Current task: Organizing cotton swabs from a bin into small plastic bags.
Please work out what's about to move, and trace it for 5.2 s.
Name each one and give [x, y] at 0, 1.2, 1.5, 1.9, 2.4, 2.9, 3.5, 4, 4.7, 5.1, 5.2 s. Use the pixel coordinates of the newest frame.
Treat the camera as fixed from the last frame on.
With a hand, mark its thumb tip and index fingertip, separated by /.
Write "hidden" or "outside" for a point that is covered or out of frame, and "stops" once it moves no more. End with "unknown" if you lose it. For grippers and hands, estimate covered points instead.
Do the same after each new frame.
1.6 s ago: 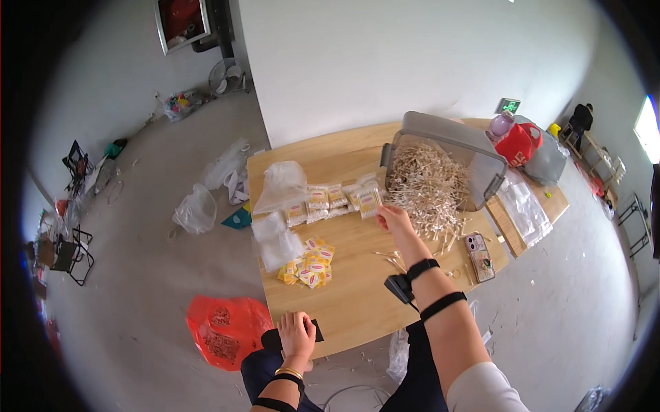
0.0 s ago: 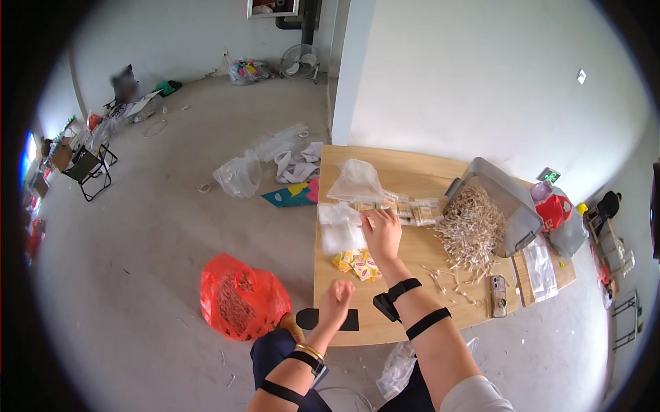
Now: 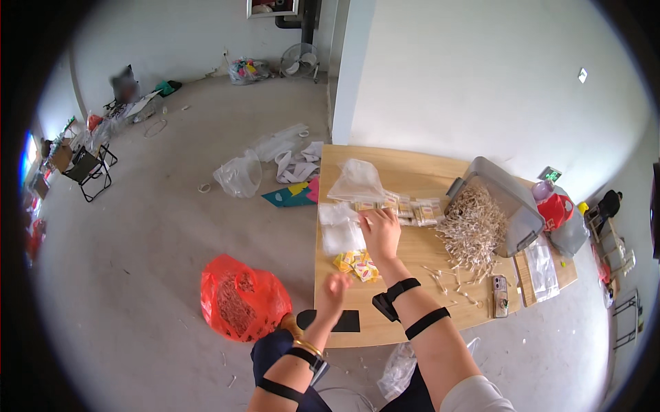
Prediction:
small clear plastic bag: hidden [379, 342] [414, 363] [404, 390] [404, 402] [373, 389] [287, 320] [308, 316] [314, 319] [316, 318] [320, 318]
left hand: [346, 277]/[345, 276] [349, 338]/[340, 323] [390, 364]/[378, 362] [382, 376]/[370, 367] [387, 390]/[407, 358] [369, 385]/[371, 365] [287, 326]/[285, 303] [301, 328]/[301, 302] [304, 330]/[306, 304] [303, 328]/[308, 303] [308, 328]/[313, 303]
right hand: [361, 218]/[362, 216] [387, 339]/[385, 338] [377, 360]/[381, 359] [390, 373]/[393, 370] [393, 373]/[392, 371] [370, 365]/[369, 364] [370, 356]/[366, 357] [368, 354]/[364, 355] [372, 356]/[368, 358] stops

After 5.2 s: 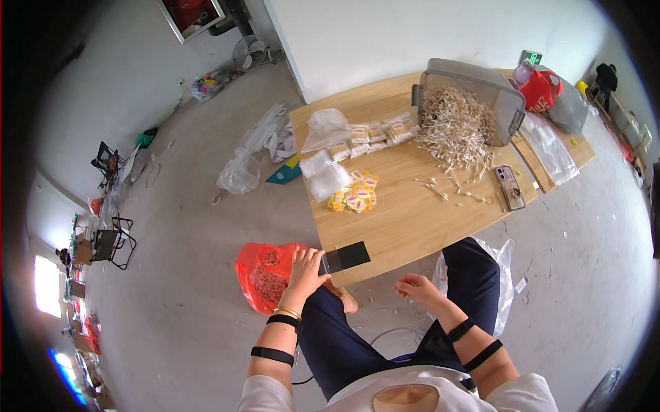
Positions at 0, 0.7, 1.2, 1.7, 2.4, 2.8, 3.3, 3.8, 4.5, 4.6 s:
left hand: [328, 277]/[324, 252] [385, 253]/[380, 230] [387, 252]/[383, 227] stops
right hand: [396, 283]/[393, 287] [434, 211]/[435, 210] [415, 212]/[418, 209] [391, 228]/[390, 222] [410, 202]/[412, 195] [448, 182]/[450, 172] [400, 202]/[401, 200] [429, 177]/[429, 176] [440, 186]/[438, 187] [440, 186]/[438, 187]

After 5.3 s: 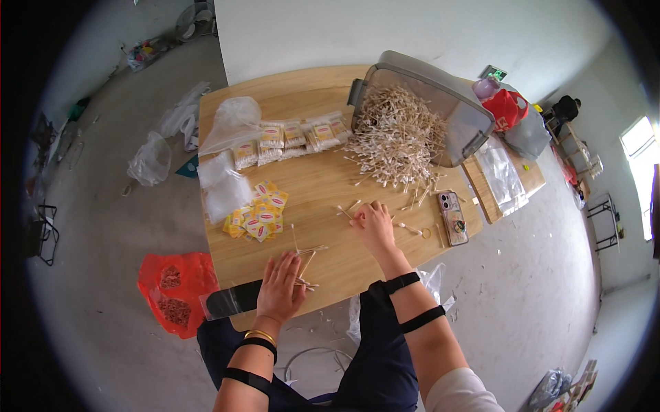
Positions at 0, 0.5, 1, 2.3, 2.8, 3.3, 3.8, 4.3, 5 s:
right hand: [356, 221]/[359, 216] [356, 215]/[354, 210] [356, 239]/[355, 236] [336, 235]/[332, 228] [302, 231]/[298, 232] [326, 229]/[326, 225] [322, 264]/[319, 257] [320, 248]/[319, 241] [321, 241]/[319, 236]

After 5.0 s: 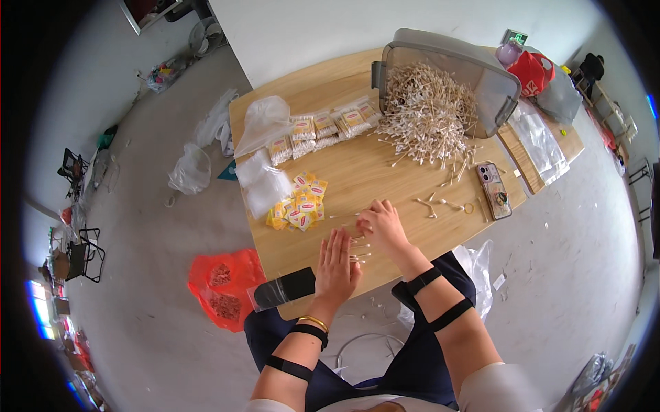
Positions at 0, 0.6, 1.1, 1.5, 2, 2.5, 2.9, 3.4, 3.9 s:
right hand: [363, 226]/[360, 221] [364, 211]/[363, 209] [394, 172]/[394, 168] [380, 204]/[378, 197] [376, 170]/[376, 167] [370, 230]/[363, 224] [369, 226]/[365, 217] [382, 233]/[380, 223] [380, 235]/[378, 222]

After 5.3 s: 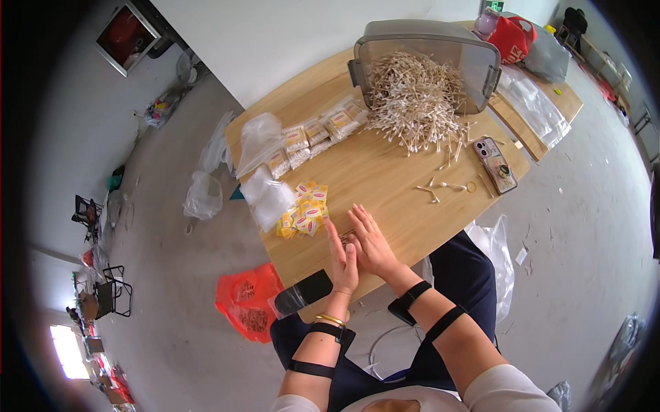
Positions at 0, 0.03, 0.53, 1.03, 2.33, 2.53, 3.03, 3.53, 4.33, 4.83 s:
bunch of cotton swabs: [348, 240] [350, 240] [365, 237] [365, 238] [358, 239] [360, 238] [355, 247] stops
left hand: [352, 244]/[329, 221] [353, 244]/[331, 221] [379, 251]/[356, 224] [380, 250]/[353, 222] [369, 244]/[345, 216] [372, 250]/[351, 220] [356, 262]/[327, 237] [368, 259]/[335, 235] [372, 261]/[338, 237] [358, 248]/[344, 230]
right hand: [354, 237]/[355, 210] [352, 237]/[351, 211] [388, 231]/[390, 207] [383, 236]/[385, 211] [357, 261]/[361, 227] [358, 260]/[363, 226] [358, 266]/[367, 224] [357, 262]/[364, 226] stops

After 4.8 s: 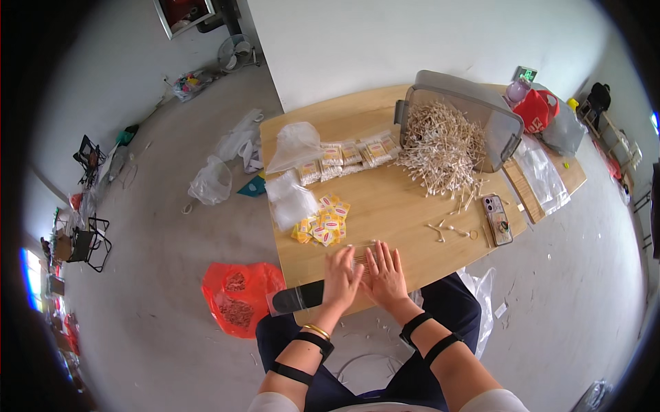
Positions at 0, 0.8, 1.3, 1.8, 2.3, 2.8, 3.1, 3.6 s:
bunch of cotton swabs: [360, 263] [359, 267] [357, 265] [352, 264] [355, 266] [357, 266] [354, 268] [323, 290]
small yellow label card: hidden [324, 213] [345, 264] [348, 264] [351, 265] [352, 265] [351, 268] hidden
left hand: [363, 266]/[352, 248] [328, 222]/[324, 217] [341, 264]/[336, 266] [344, 265]/[339, 257] [344, 244]/[343, 240] [301, 256]/[295, 257] [297, 299]/[290, 301] [303, 294]/[296, 298]
right hand: [360, 278]/[370, 248] [355, 282]/[368, 249] [351, 280]/[365, 249] [347, 280]/[360, 249] [347, 281]/[358, 250] [350, 280]/[361, 249] [349, 284]/[358, 252] [315, 303]/[317, 276]

